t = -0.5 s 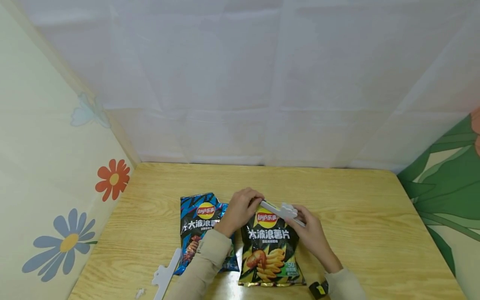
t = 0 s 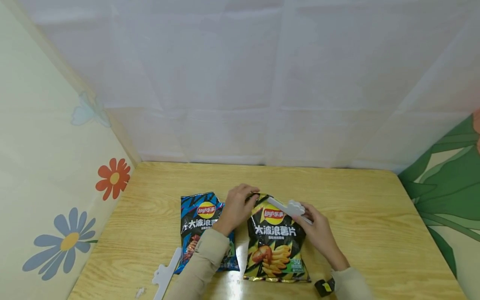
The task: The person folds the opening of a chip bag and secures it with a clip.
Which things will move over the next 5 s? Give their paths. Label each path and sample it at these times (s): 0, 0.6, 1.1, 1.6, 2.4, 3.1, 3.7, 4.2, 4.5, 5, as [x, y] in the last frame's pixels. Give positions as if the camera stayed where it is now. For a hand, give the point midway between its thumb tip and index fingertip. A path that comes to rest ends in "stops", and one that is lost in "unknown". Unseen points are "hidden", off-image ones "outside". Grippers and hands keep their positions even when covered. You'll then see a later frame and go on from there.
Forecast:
yellow and black chip bag: [275, 239] [286, 231] [296, 223] [302, 220] [302, 218] [303, 219] [301, 222] stops
white bag clip: [291, 211] [302, 204] [312, 199] [318, 196] [318, 196] [319, 197] [317, 203] stops
left hand: [267, 194] [263, 193] [260, 193] [251, 195] [228, 208] [218, 211] [215, 213] [211, 214] [210, 214] [206, 217]
right hand: [303, 209] [316, 203] [327, 197] [332, 195] [334, 193] [335, 193] [324, 199] [300, 208] [293, 210] [287, 212]

